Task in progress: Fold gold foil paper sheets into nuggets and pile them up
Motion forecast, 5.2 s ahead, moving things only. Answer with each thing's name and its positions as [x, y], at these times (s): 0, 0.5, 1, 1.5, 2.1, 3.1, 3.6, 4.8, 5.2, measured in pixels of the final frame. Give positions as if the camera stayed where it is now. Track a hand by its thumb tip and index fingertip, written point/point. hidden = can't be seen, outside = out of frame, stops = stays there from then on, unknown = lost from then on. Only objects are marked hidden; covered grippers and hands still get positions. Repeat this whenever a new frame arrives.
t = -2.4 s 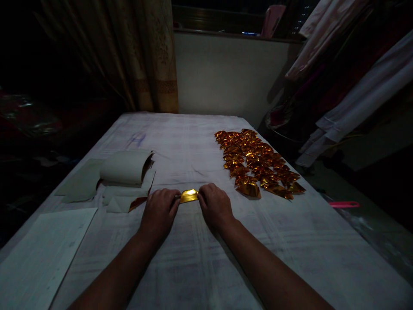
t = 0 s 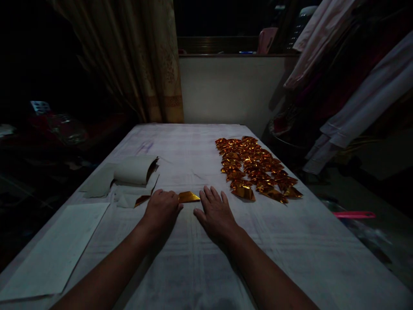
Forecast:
gold foil paper sheet: [189, 197] [189, 187] [193, 192] [188, 199] [191, 203] stops
left hand: [180, 203]/[177, 204] [180, 195]/[179, 198] [196, 195]/[194, 199] [179, 190]/[180, 189] [179, 195]/[188, 190] [184, 209]/[184, 211] [182, 203]/[183, 199] [188, 228]/[193, 207] [177, 215]/[182, 209]
right hand: [195, 209]/[200, 192] [202, 203]/[201, 191] [201, 200]/[196, 198] [206, 199]/[200, 197] [197, 209]/[196, 209] [203, 210]/[202, 212] [205, 206]/[204, 200] [194, 225]/[198, 201] [195, 222]/[198, 201]

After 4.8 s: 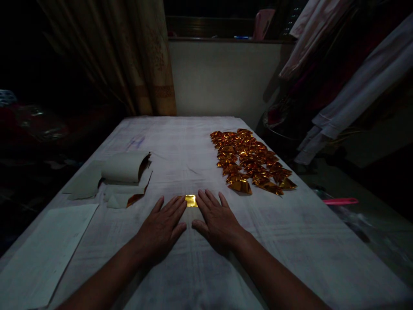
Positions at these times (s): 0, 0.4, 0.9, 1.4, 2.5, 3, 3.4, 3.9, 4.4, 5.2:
left hand: [184, 224]/[189, 203] [173, 213]/[178, 206] [177, 202]/[178, 202] [182, 213]/[185, 211] [181, 214]/[182, 205] [181, 208]/[185, 204] [181, 207]/[184, 207] stops
right hand: [190, 221]/[194, 196] [192, 218]/[194, 196] [194, 202]/[192, 186] [192, 208]/[189, 206] [189, 210]/[186, 209] [191, 214]/[184, 204] [188, 209]/[187, 210] [191, 204]/[193, 209] [189, 204]/[193, 207] [191, 204]/[193, 204]

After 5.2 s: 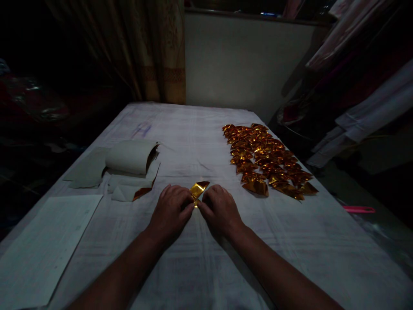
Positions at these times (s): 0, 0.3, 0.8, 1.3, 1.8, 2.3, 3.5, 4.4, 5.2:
left hand: [192, 204]/[192, 205] [189, 203]/[193, 202] [187, 197]/[188, 202] [190, 209]/[193, 201] [193, 210]/[193, 202] [194, 210]/[194, 202] [200, 206]/[193, 202] stops
right hand: [201, 202]/[204, 203] [217, 197]/[213, 197] [216, 198]/[207, 190] [210, 207]/[202, 199] [217, 210]/[200, 195] [209, 211]/[203, 207] [207, 204]/[206, 203] stops

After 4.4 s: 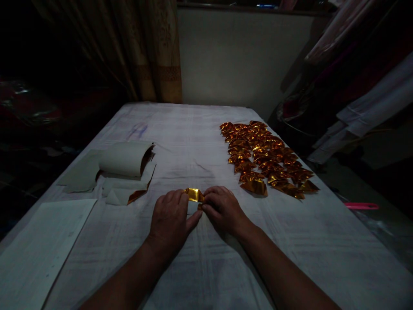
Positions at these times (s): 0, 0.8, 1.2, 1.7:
left hand: [197, 209]/[189, 202] [195, 207]/[188, 201] [196, 207]/[190, 200] [188, 210]/[189, 203]

